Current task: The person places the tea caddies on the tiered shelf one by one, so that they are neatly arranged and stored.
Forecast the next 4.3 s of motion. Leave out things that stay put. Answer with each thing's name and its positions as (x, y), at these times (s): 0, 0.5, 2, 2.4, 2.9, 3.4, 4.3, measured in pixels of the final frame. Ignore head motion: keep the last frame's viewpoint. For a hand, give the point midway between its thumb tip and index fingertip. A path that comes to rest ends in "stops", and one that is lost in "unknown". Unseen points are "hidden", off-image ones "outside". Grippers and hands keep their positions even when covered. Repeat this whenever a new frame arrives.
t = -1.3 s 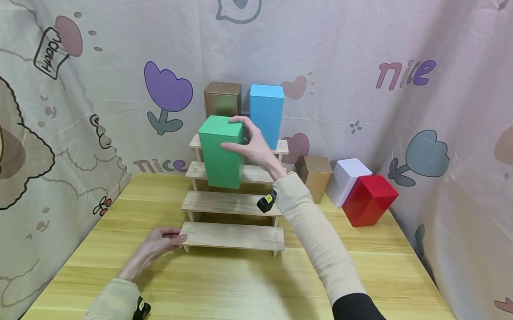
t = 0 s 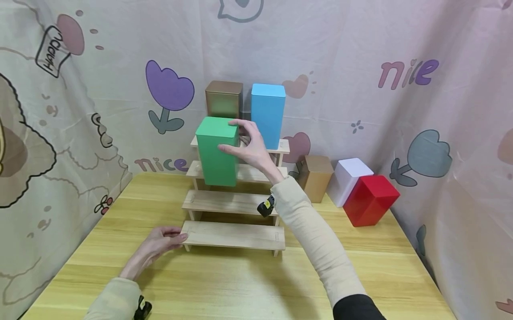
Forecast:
right hand: (218, 134) (219, 132) (221, 130) (220, 130) (228, 133) (257, 147) (340, 170)

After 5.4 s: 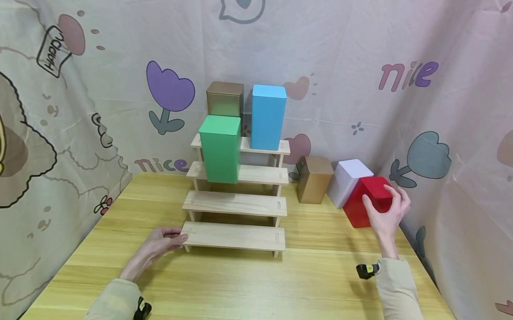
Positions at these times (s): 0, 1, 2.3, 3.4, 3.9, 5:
red tea caddy: (371, 201) (371, 201) (372, 201) (372, 197) (369, 191) (354, 174)
right hand: (375, 192) (377, 196) (378, 196) (381, 190) (382, 184) (369, 164)

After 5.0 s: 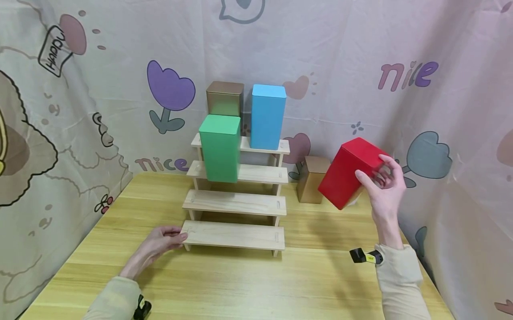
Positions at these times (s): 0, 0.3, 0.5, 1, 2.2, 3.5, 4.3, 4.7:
red tea caddy: (352, 172) (344, 168) (336, 165) (318, 157) (277, 152) (264, 154) stops
right hand: (368, 164) (359, 158) (352, 153) (334, 145) (288, 137) (272, 137) stops

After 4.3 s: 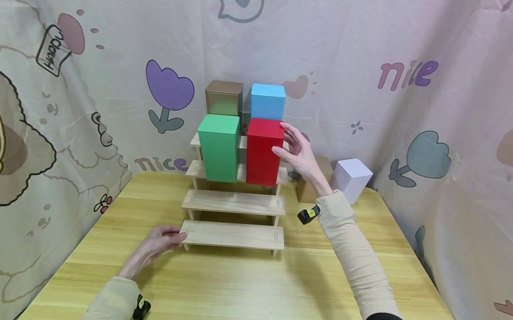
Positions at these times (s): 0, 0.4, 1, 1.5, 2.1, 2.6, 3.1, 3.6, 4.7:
right hand: (273, 135) (273, 134) (274, 135) (273, 135) (294, 143) (313, 168) (311, 175) stops

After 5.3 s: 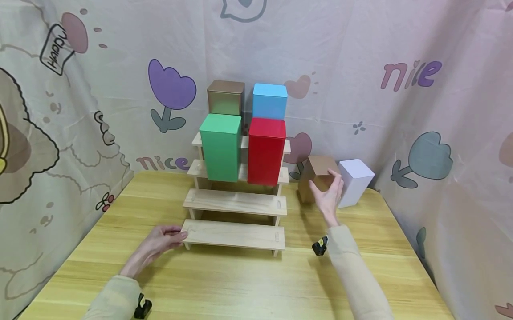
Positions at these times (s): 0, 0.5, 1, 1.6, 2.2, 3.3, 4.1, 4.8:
golden brown tea caddy: (318, 179) (321, 177) (323, 175) (323, 175) (321, 179) (290, 193) (258, 194) (237, 195)
right hand: (316, 176) (322, 174) (327, 170) (332, 168) (328, 171) (287, 181) (258, 183) (238, 184)

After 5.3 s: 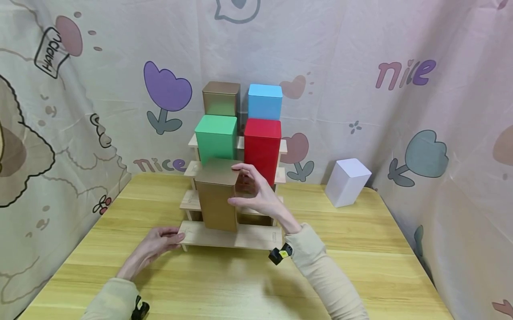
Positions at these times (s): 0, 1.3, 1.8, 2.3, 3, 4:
right hand: (225, 185) (217, 181) (218, 180) (218, 180) (218, 180) (240, 182)

